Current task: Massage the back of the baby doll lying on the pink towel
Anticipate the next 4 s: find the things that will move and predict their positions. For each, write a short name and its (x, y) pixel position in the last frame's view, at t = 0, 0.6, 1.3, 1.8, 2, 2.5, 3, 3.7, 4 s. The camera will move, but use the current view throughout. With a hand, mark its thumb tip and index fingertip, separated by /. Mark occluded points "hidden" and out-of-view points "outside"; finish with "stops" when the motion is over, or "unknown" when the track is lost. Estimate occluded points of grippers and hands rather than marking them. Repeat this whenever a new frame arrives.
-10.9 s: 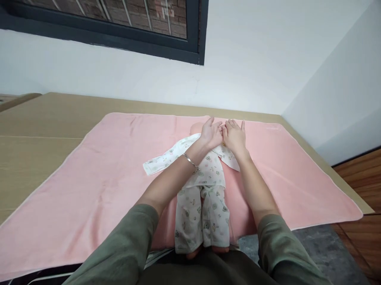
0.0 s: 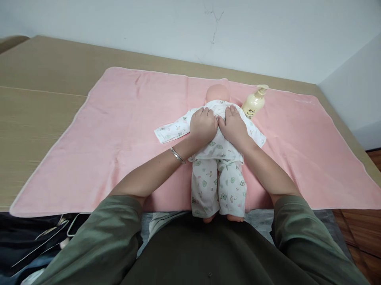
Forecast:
left hand: (213, 117)/(211, 115) (214, 117)/(210, 120) (213, 117)/(211, 116) (214, 117)/(213, 111) (215, 118)/(216, 112) (215, 117)/(213, 109) (215, 117)/(213, 107) (215, 115)/(212, 106) (216, 117)/(215, 111)
right hand: (219, 117)/(227, 107) (219, 118)/(224, 109) (220, 115)/(224, 110) (219, 116)/(225, 114) (220, 116)/(226, 114) (220, 120)/(226, 115) (220, 121)/(224, 118) (220, 120)/(223, 113) (220, 117)/(223, 107)

